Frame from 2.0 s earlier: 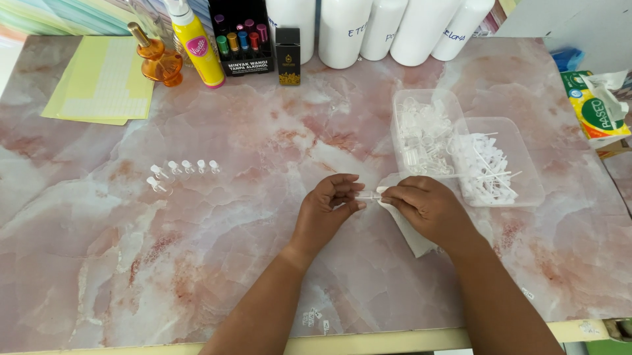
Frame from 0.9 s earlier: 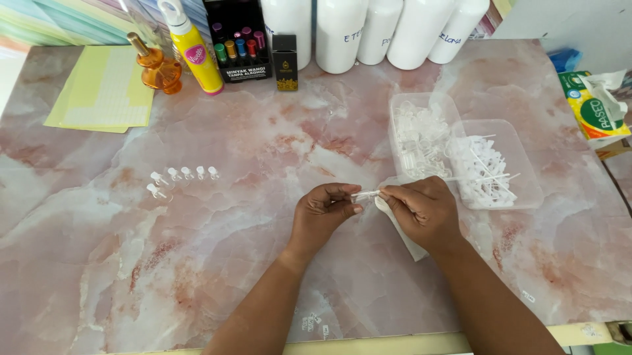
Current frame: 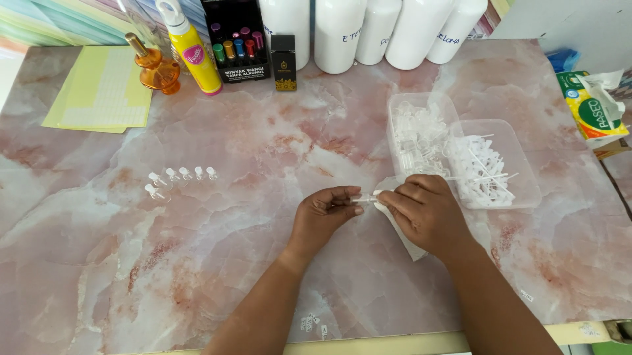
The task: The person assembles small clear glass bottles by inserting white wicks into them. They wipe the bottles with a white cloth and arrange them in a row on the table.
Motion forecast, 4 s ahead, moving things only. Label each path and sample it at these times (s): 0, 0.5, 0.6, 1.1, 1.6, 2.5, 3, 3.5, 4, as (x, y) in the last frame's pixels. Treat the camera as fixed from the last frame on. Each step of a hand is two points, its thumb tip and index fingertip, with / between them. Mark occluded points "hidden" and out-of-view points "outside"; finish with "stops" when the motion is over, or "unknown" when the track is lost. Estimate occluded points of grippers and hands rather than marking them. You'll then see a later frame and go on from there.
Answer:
small clear glass bottle: (355, 201) (351, 200) (347, 200) (347, 201) (343, 202) (343, 196) (350, 209) (355, 193) (349, 193)
white plastic wick stick: (366, 200) (364, 198) (361, 199) (362, 200) (358, 204) (363, 197) (362, 213) (369, 192) (365, 200)
white wiping cloth: (407, 235) (405, 235) (405, 236) (406, 238) (388, 193) (404, 236) stops
left hand: (363, 210)/(359, 192) (349, 194)/(355, 210) (343, 190)/(348, 210) (337, 187)/(349, 211) (334, 185)/(339, 217) (328, 184)/(337, 213) (343, 192)/(348, 218) (359, 203)/(357, 186) (353, 199)/(353, 177)
right hand: (386, 197)/(379, 196) (384, 199)/(376, 194) (388, 201)/(376, 197) (377, 199)/(367, 201) (377, 210)/(367, 200) (384, 199)/(377, 200) (382, 206)/(371, 209) (378, 189)/(377, 192) (377, 204)/(374, 200)

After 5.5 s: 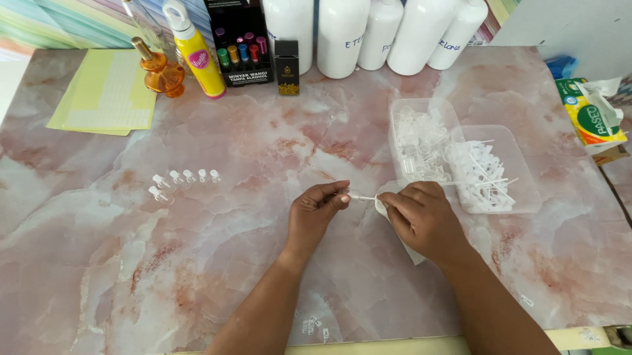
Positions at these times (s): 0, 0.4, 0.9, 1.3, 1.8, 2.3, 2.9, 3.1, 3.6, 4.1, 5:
small clear glass bottle: (343, 194) (348, 197) (350, 198) (350, 198) (351, 199) (351, 198) (355, 202) (358, 200) (350, 196) (340, 191) (348, 196)
left hand: (350, 196)/(347, 185) (358, 203)/(353, 187) (358, 207)/(351, 192) (359, 207)/(352, 188) (361, 208)/(352, 189) (360, 207)/(352, 188) (357, 206)/(353, 193) (361, 206)/(356, 193) (354, 202)/(352, 187) (348, 196)/(344, 185) (354, 201)/(353, 186)

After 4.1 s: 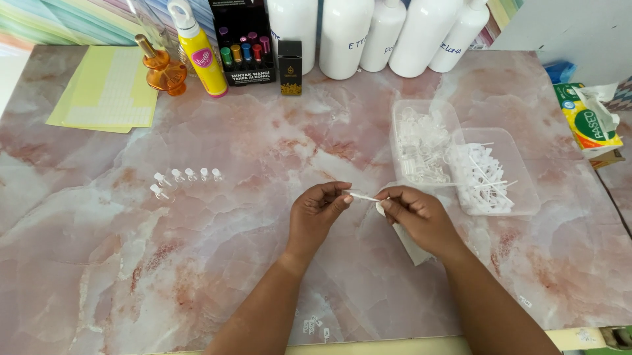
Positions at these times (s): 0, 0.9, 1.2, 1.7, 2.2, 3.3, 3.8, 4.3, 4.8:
small clear glass bottle: (343, 192) (351, 197) (350, 200) (351, 195) (360, 205) (359, 206) (360, 204) (356, 210) (352, 204)
white plastic wick stick: (365, 197) (368, 200) (366, 207) (367, 197) (369, 207) (368, 205) (368, 204) (373, 208) (376, 199)
white wiping cloth: (410, 241) (409, 241) (410, 241) (383, 209) (390, 200) (410, 245) (410, 244) (412, 242) (410, 238)
left hand: (351, 197)/(347, 186) (356, 203)/(356, 187) (356, 202)/(353, 189) (357, 199)/(352, 191) (364, 209)/(361, 192) (363, 214)/(361, 201) (363, 209)/(359, 196) (364, 218)/(364, 200) (357, 215)/(355, 197)
right hand: (385, 202)/(376, 200) (386, 205)/(375, 204) (380, 210)/(375, 208) (387, 208)/(381, 202) (388, 214)/(384, 215) (388, 207)/(380, 203) (391, 205)/(381, 201) (388, 195)/(378, 205) (394, 191)/(386, 198)

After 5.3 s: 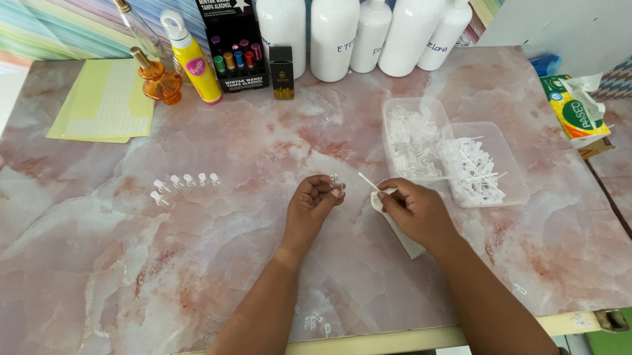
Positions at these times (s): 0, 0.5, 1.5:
small clear glass bottle: (335, 184) (336, 187) (348, 195)
white plastic wick stick: (370, 183) (359, 193) (363, 196)
white wiping cloth: (404, 235) (427, 224) (384, 228)
left hand: (339, 191)/(334, 181) (343, 193)/(335, 184) (355, 210)/(348, 192)
right hand: (385, 199)/(378, 192) (365, 201)/(367, 195) (385, 212)/(377, 195)

